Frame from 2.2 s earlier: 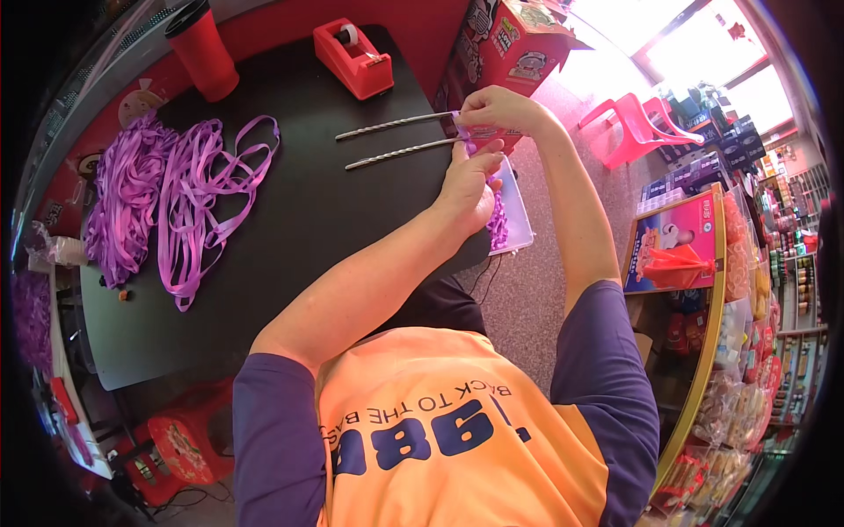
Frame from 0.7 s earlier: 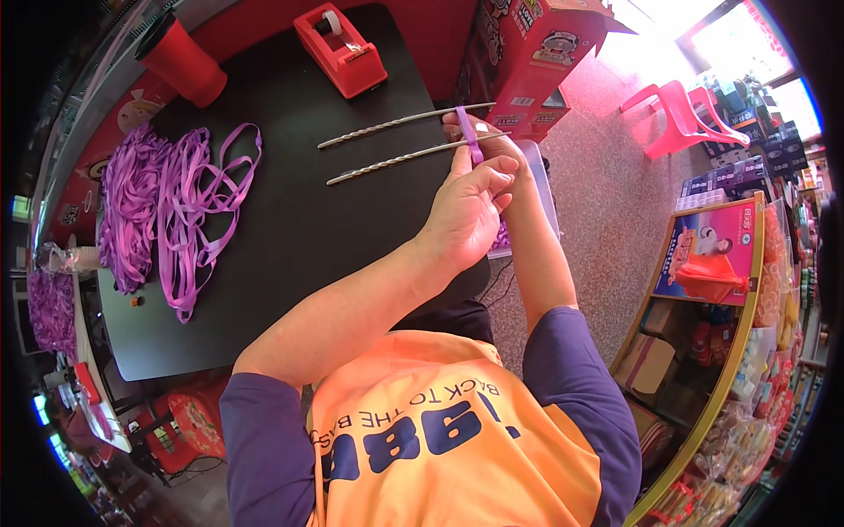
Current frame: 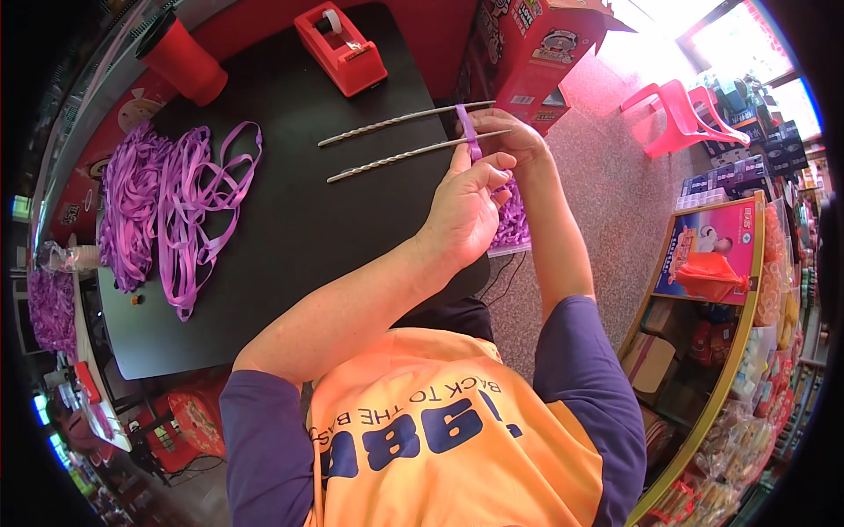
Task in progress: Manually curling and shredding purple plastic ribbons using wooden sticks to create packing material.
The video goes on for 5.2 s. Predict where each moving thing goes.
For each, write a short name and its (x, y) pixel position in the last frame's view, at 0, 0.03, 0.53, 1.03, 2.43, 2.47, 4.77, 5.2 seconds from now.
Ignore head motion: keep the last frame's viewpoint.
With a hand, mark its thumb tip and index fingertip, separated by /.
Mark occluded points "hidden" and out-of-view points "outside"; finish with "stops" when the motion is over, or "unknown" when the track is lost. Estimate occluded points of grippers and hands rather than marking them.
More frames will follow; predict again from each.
right hand: (472, 120)/(460, 125) (474, 119)/(462, 123) (487, 103)/(475, 120) (486, 105)/(477, 122) (455, 130)/(445, 126) (454, 131)/(445, 127) (441, 108)/(439, 99) (454, 107)/(456, 111)

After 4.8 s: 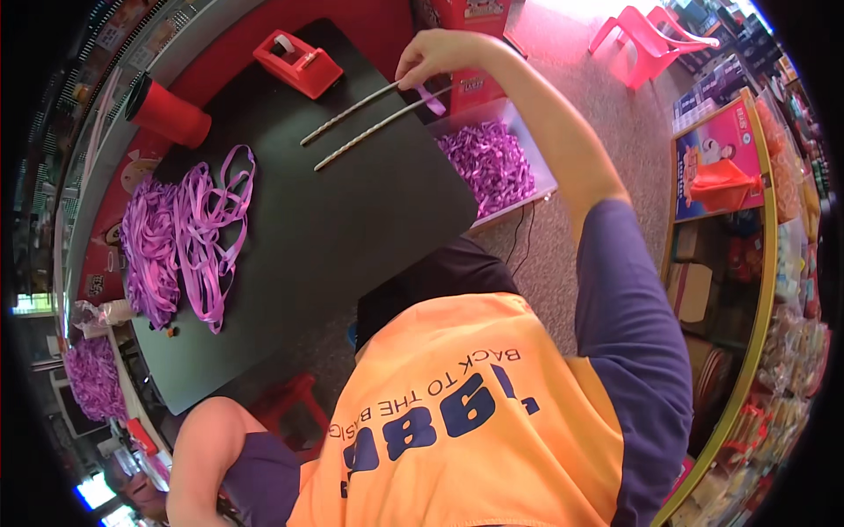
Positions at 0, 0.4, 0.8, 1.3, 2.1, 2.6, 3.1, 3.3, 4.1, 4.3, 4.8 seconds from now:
purple ribbon: (430, 100) (439, 95) (436, 96) (441, 100) (536, 84) hidden hidden hidden hidden hidden hidden
purple ribbon: hidden hidden hidden hidden hidden hidden hidden hidden (422, 70) (538, 106) (447, 63)
right hand: (403, 84)/(401, 79) (415, 82)/(419, 86) (420, 79)/(422, 90) (426, 84)/(418, 86) (527, 63)/(522, 66) (534, 140)/(532, 141) (376, 83)/(361, 80) (275, 135)/(257, 136) outside (594, 58)/(586, 66) (454, 64)/(453, 72)

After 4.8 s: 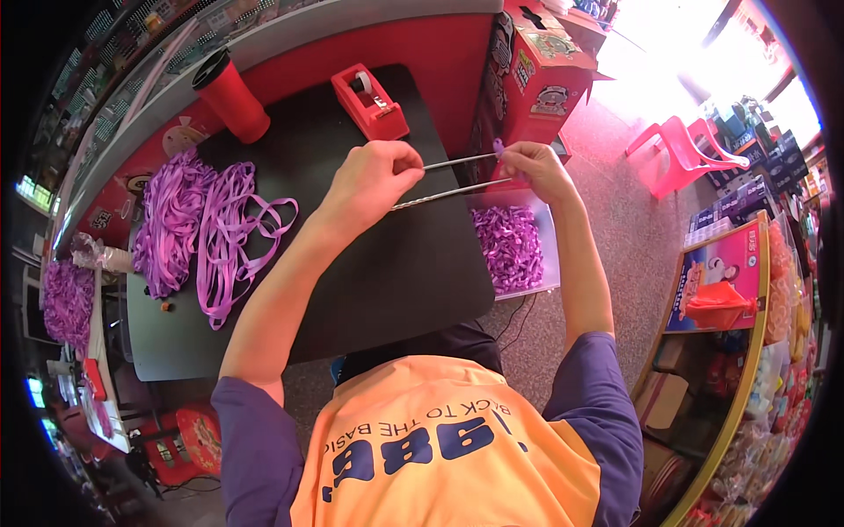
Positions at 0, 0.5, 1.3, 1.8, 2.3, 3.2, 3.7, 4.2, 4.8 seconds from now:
purple ribbon: (498, 149) (474, 166) (467, 177) (468, 190) (459, 202) (490, 255) (509, 136) (535, 242) (510, 262)
left hand: (414, 174)/(410, 169) (474, 152)/(473, 147) (467, 160)/(463, 156) (467, 163)/(464, 158) (465, 161)/(459, 158) stops
right hand: (504, 151)/(502, 158) (473, 177)/(475, 179) (467, 171)/(465, 164) (466, 211)/(467, 206) (459, 240)/(462, 238) (511, 358)/(508, 350) (604, 62)/(539, 79) (620, 352)/(610, 329) (543, 373)/(541, 359)

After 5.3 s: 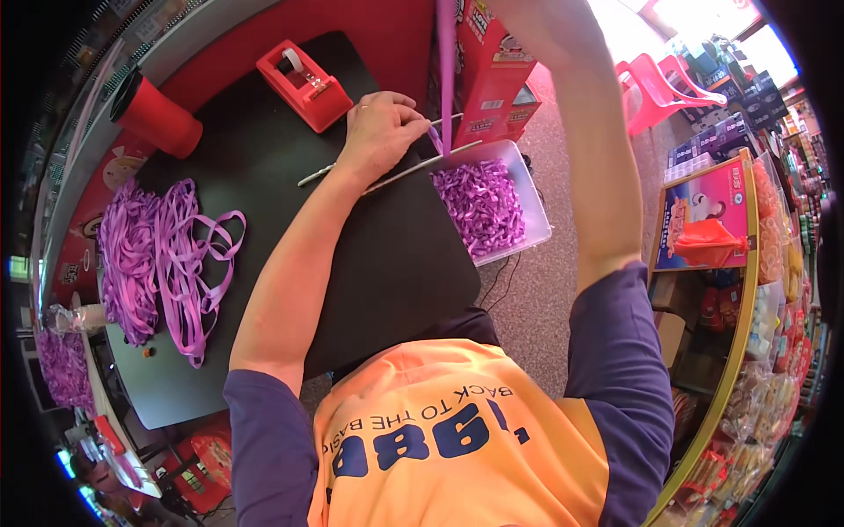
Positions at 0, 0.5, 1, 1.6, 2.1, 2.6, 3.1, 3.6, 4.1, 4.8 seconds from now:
purple ribbon: (446, 86) (436, 126) (443, 159) (465, 174) (434, 106) (446, 140) (446, 139) (444, 138) (443, 133) (457, 129)
left hand: (425, 125)/(417, 122) (428, 137)/(425, 128) (421, 133)/(428, 121) (421, 132)/(430, 121) (422, 134)/(421, 125) (423, 134)/(425, 123) (422, 128)/(431, 109) (439, 130)/(475, 137) (436, 137)/(457, 126) (456, 133)/(479, 120)
right hand: outside (411, 50)/(394, 69) (475, 222)/(460, 232) (544, 221)/(514, 228) (437, 54)/(416, 61) (459, 173)/(442, 167) (471, 151)/(457, 158) (473, 132)/(459, 153) (429, 52)/(412, 49) (327, 44)/(339, 46)

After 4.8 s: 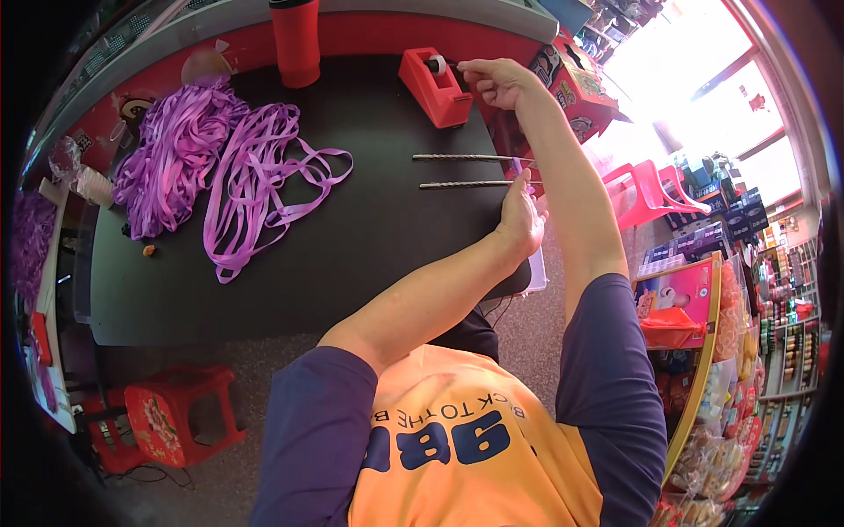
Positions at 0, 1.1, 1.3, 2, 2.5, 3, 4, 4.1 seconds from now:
piece of clear tape: (452, 65) (472, 124) (539, 148) (540, 184) (541, 197) (524, 166) hidden hidden
left hand: (523, 171)/(534, 169) (523, 172)/(539, 171) (530, 176)/(530, 177) (539, 187)/(529, 179) (538, 192)/(530, 180) (541, 198)/(528, 181) (546, 203)/(530, 179) (546, 203)/(530, 178)
right hand: (460, 67)/(465, 74) (478, 115)/(481, 120) (544, 136)/(537, 150) (547, 180)/(541, 193) (551, 200)/(543, 198) (537, 159)/(531, 162) (522, 164)/(521, 167) (522, 163)/(521, 167)

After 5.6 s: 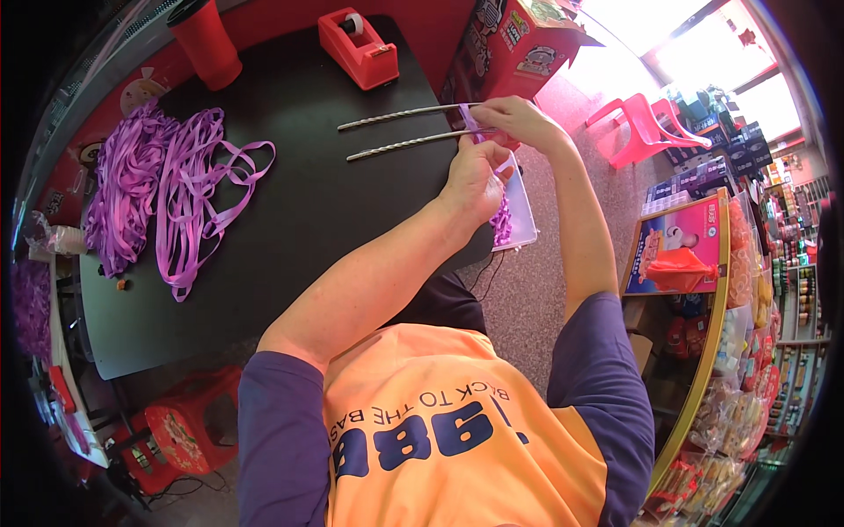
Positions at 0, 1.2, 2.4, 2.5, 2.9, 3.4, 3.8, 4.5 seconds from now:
right hand: (476, 112)/(481, 118) (467, 125)/(457, 128) (477, 116)/(473, 123) (476, 114)/(472, 120) (486, 104)/(476, 125) (482, 119)/(477, 127) (466, 127)/(453, 134) (489, 103)/(484, 100)

